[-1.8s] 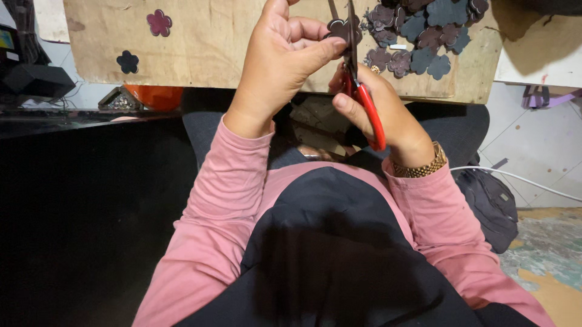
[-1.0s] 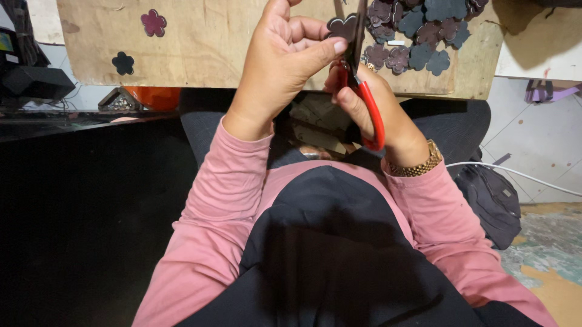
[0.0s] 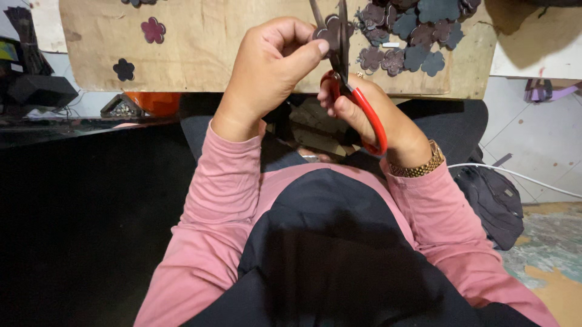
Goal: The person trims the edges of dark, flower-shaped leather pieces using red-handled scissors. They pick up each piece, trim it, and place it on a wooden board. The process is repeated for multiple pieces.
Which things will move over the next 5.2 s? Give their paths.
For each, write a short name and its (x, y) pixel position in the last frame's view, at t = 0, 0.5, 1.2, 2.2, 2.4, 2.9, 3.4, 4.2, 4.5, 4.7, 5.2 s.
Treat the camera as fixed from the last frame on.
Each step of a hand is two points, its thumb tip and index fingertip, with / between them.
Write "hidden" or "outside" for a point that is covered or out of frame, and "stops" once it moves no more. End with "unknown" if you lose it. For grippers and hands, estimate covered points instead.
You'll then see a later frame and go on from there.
red-handled scissors: (345, 84) (346, 86) (430, 49) (416, 42) (412, 44) (405, 45) (365, 67) (346, 81) stops
dark brown leather flower: (334, 35) (336, 40) (365, 41) (355, 37) (350, 34) (328, 19) (312, 19) (326, 28) (326, 29) (328, 24) (330, 23)
left hand: (323, 45)/(321, 47) (325, 51)/(323, 53) (352, 53)/(351, 47) (352, 47)/(351, 42) (350, 43)/(346, 45) (327, 29)/(330, 16) (311, 27)/(319, 15) (324, 39)/outside (324, 42)/outside (326, 37)/(308, 19) (329, 40)/(326, 19)
right hand: (337, 105)/(322, 96) (340, 115)/(321, 100) (373, 48)/(384, 35) (363, 51)/(381, 36) (363, 52)/(382, 41) (363, 50)/(379, 41) (336, 87)/(342, 62) (335, 101)/(325, 94) (338, 97)/(323, 95) (339, 95)/(323, 94) (338, 97)/(318, 89)

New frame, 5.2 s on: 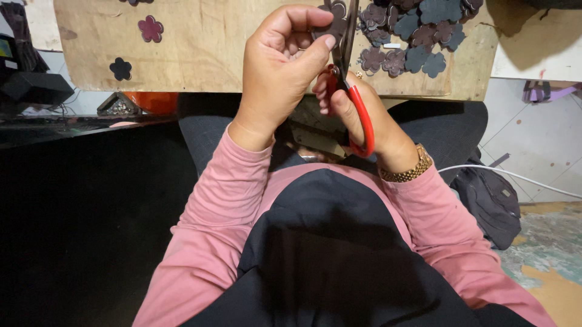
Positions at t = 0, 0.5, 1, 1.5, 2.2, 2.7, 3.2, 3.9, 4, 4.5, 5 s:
red-handled scissors: (342, 80) (348, 75) (347, 76) (344, 76) (341, 74) (345, 69) (332, 83) stops
dark brown leather flower: (331, 22) (339, 20) (337, 22) (328, 24) (329, 19) (337, 15) (315, 26) (318, 35) stops
left hand: (330, 39)/(326, 19) (337, 37)/(334, 16) (334, 40)/(331, 18) (330, 38)/(325, 16) (321, 33)/(322, 33) (331, 35)/(334, 33) (305, 37)/(305, 45) (305, 48)/(305, 54) (304, 48)/(305, 54) (305, 44)/(307, 50) (306, 44)/(306, 50)
right hand: (338, 97)/(318, 88) (344, 88)/(323, 90) (345, 89)/(325, 95) (339, 89)/(328, 98) (340, 86)/(323, 96) (345, 76)/(324, 93) (327, 98)/(317, 103) (334, 105)/(319, 111) (334, 105)/(318, 110) (334, 105)/(318, 107) (338, 103)/(321, 109)

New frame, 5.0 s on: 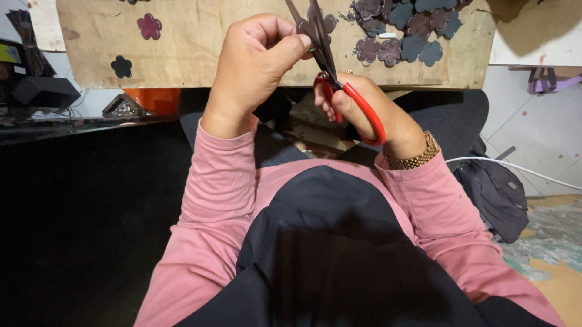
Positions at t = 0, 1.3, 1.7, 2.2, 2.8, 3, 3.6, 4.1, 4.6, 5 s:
red-handled scissors: (333, 80) (385, 25) (372, 43) (337, 71) (338, 70) (344, 67) (344, 65) (341, 64) (346, 66) (337, 74)
dark brown leather flower: (316, 28) (331, 11) (313, 14) (322, 7) (326, 11) (315, 8) (321, 13) (323, 7) (307, 18) (301, 23)
left hand: (303, 39)/(304, 45) (320, 33)/(323, 29) (311, 25)/(307, 15) (311, 16)/(306, 7) (318, 22)/(313, 14) (304, 18)/(300, 9) (315, 28)/outside (317, 25)/outside (301, 23)/(307, 13) (299, 29)/(302, 11)
right hand: (337, 97)/(321, 105) (340, 42)/(343, 32) (332, 62)/(339, 48) (320, 92)/(313, 80) (324, 87)/(317, 79) (334, 85)/(317, 74) (339, 79)/(317, 71) (335, 82)/(315, 81) (339, 81)/(318, 76) (330, 96)/(313, 88)

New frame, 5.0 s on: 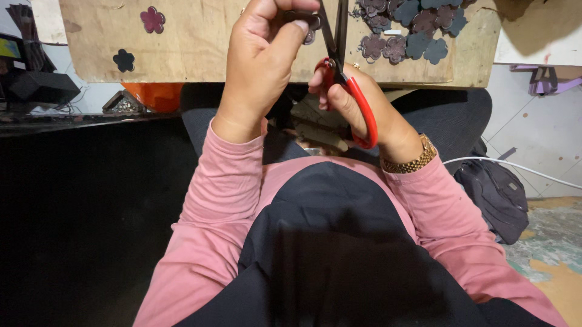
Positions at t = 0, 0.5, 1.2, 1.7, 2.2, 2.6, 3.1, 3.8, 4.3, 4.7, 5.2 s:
red-handled scissors: (339, 71) (334, 75) (340, 70) (346, 64) (335, 79) (334, 82) (336, 79) (419, 31) (419, 28) (419, 30) (367, 47)
dark brown leather flower: (304, 19) (318, 19) (330, 22) (339, 12) (319, 25) (323, 31) (324, 28) (356, 23) (358, 14) (351, 13) (319, 4)
left hand: (302, 25)/(305, 7) (312, 29)/outside (322, 32)/outside (327, 26)/(329, 28) (308, 37)/(307, 41) (312, 42)/(309, 44) (313, 40)/(310, 42) (345, 39)/(345, 37) (347, 30)/(352, 26) (336, 21)/(343, 21) (306, 7)/(307, 0)
right hand: (333, 92)/(315, 85) (328, 96)/(314, 85) (336, 89)/(318, 87) (343, 83)/(321, 80) (331, 102)/(316, 93) (329, 106)/(319, 96) (336, 100)/(316, 97) (367, 36)/(372, 26) (368, 33)/(382, 19) (366, 36)/(375, 26) (333, 69)/(340, 52)

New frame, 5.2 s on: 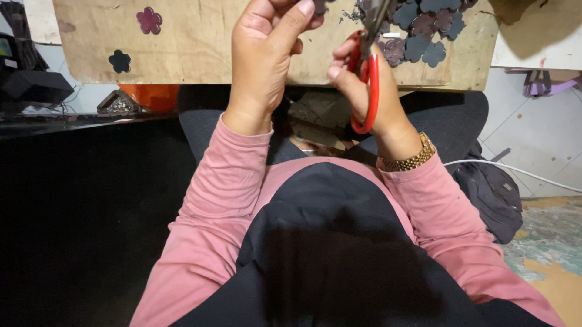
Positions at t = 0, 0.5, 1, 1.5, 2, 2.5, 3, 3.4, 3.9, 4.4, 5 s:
red-handled scissors: (365, 47) (325, 79) (340, 70) (342, 68) (342, 65) (407, 26) (363, 25) (352, 18) stops
dark brown leather flower: (317, 5) (298, 1) (328, 14) (332, 19) (332, 16) (343, 20) (291, 7) stops
wooden work board: (275, 42) (275, 42) (275, 42) (275, 42) (275, 42) (275, 42) (275, 42) (275, 42) (275, 42) outside outside
left hand: (305, 7)/(306, 0) outside (315, 27)/(308, 23) (320, 33)/(312, 29) (320, 29)/(312, 25) (325, 31)/(319, 25) (289, 10)/outside (310, 46)/(308, 52) (177, 48)/(120, 66) (124, 38)/(139, 17) (121, 46)/(129, 32)
right hand: (331, 69)/(338, 53) (317, 94)/(306, 95) (334, 84)/(314, 83) (335, 83)/(321, 82) (335, 84)/(321, 75) (355, 37)/(357, 20) (352, 41)/(373, 23) (351, 37)/(371, 19) (512, 49)/(511, 59) (517, 10)/outside (512, 3)/outside

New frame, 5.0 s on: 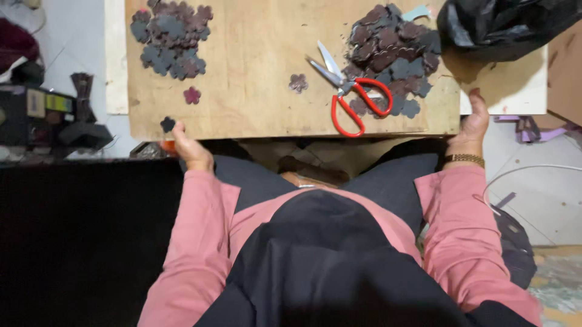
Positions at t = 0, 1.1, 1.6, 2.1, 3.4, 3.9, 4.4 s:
wooden work board: (291, 67) (298, 40) (305, 28) (300, 41) outside (297, 15) (298, 20)
left hand: (171, 113)/(177, 103) (160, 129)/(164, 124) (161, 136)/(172, 143) (164, 141)/(177, 151) (161, 123)/(151, 131) (278, 96)/(244, 60) (298, 86)/(263, 48)
right hand: (476, 77)/(461, 67) (493, 119)/(482, 114) (494, 127)/(484, 129) (482, 149)/(471, 155) (499, 114)/(486, 126) (501, 101)/(486, 113) (507, 97)/(494, 103)

